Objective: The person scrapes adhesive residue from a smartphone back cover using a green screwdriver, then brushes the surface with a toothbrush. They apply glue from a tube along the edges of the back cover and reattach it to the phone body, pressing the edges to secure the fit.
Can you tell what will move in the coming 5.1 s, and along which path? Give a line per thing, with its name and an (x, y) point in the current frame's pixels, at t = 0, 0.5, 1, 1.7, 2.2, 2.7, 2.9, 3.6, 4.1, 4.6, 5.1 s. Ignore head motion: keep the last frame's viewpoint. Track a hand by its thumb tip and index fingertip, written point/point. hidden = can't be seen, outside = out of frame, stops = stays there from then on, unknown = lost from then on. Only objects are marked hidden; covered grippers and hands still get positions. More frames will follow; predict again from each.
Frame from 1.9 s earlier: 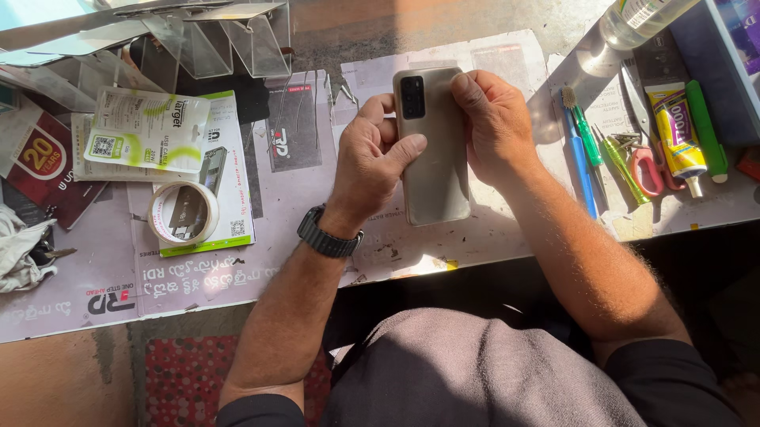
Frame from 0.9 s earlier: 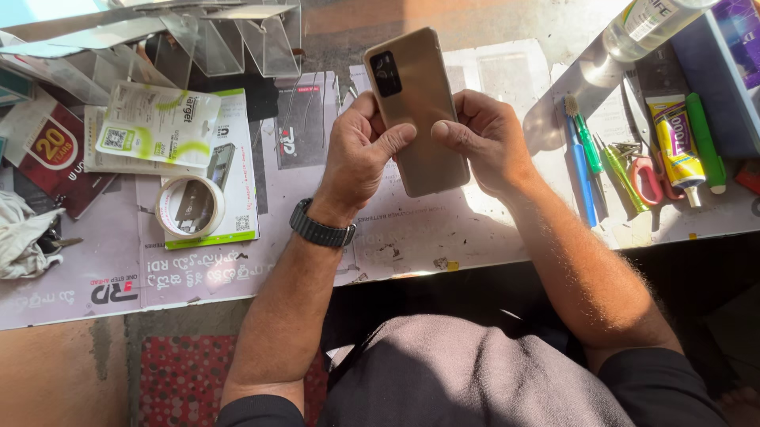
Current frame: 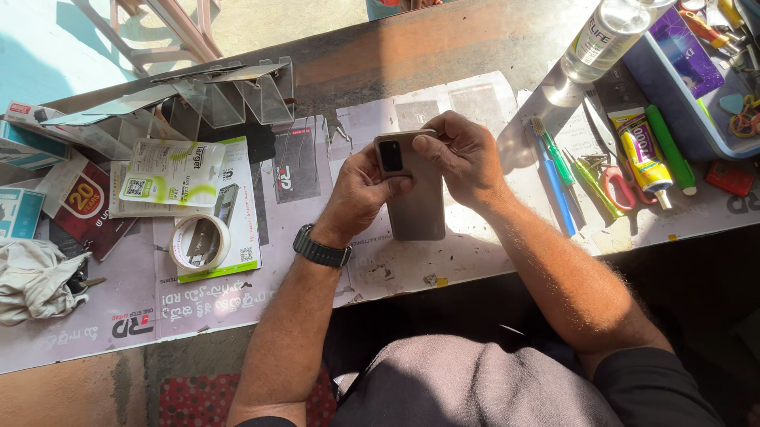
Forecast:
silver-gold smartphone with back cover: (412, 186) (411, 194) (396, 172) (372, 159) (376, 184) (386, 183) (366, 171) (358, 162) (360, 168) (351, 158) (396, 160)
left hand: (412, 185)/(413, 151) (412, 188)/(413, 155) (393, 162)/(391, 139) (342, 141)/(331, 123) (341, 145)/(346, 143) (353, 143)/(353, 143) (323, 134)/(325, 138) (360, 161)/(343, 105) (336, 150)/(341, 116) (333, 145)/(337, 125) (390, 171)/(382, 155)
right hand: (419, 141)/(419, 141) (437, 126)/(433, 142) (421, 140)/(414, 142) (394, 178)/(411, 184) (395, 185)/(409, 191) (387, 172)/(395, 172) (406, 172)/(409, 168) (410, 157)/(396, 165) (401, 165)/(397, 174) (377, 177)/(369, 156) (429, 162)/(427, 151)

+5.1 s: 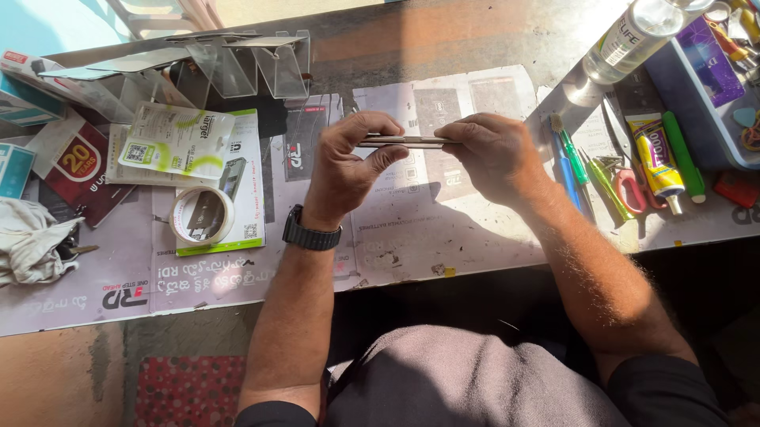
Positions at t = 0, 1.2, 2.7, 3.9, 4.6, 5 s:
silver-gold smartphone with back cover: (410, 141) (422, 150) (423, 145) (430, 161) (431, 167) (439, 161)
left hand: (404, 152)/(397, 135) (419, 152)/(420, 142) (394, 146)/(388, 118) (430, 171)/(424, 165) (436, 173)/(426, 168) (437, 171)/(430, 162)
right hand: (443, 146)/(442, 135) (437, 141)/(441, 146) (473, 141)/(461, 134) (455, 167)/(457, 148) (454, 172)/(448, 156) (456, 172)/(460, 154)

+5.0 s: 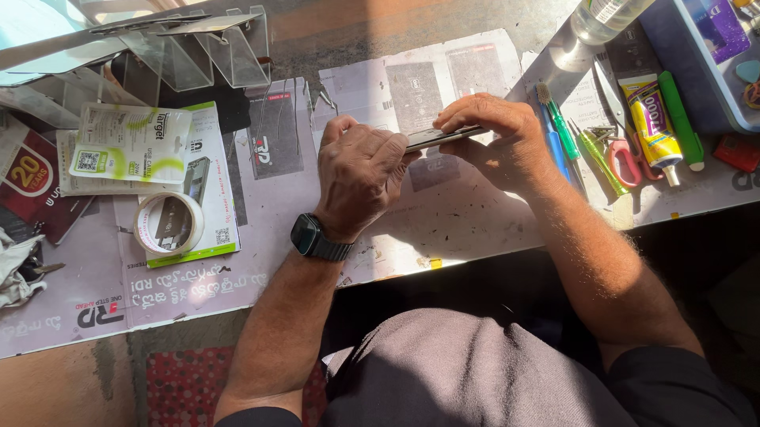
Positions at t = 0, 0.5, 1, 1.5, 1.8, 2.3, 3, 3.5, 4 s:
silver-gold smartphone with back cover: (419, 141) (423, 141) (427, 136) (425, 147) (418, 104) (386, 120) (406, 167) (370, 138) (355, 142)
left hand: (418, 152)/(409, 144) (420, 149)/(411, 137) (414, 138)/(406, 139) (396, 130)/(401, 134) (344, 140)/(387, 101) (356, 115)/(368, 106) (357, 119)/(376, 126) (357, 112)/(325, 73) (313, 115)/(335, 61)
right hand: (440, 151)/(442, 131) (447, 149)/(444, 128) (469, 118)/(458, 122) (464, 100)/(453, 116) (480, 86)/(465, 93) (447, 122)/(442, 124) (425, 156)/(418, 160) (376, 160)/(377, 138) (388, 188)/(396, 159)

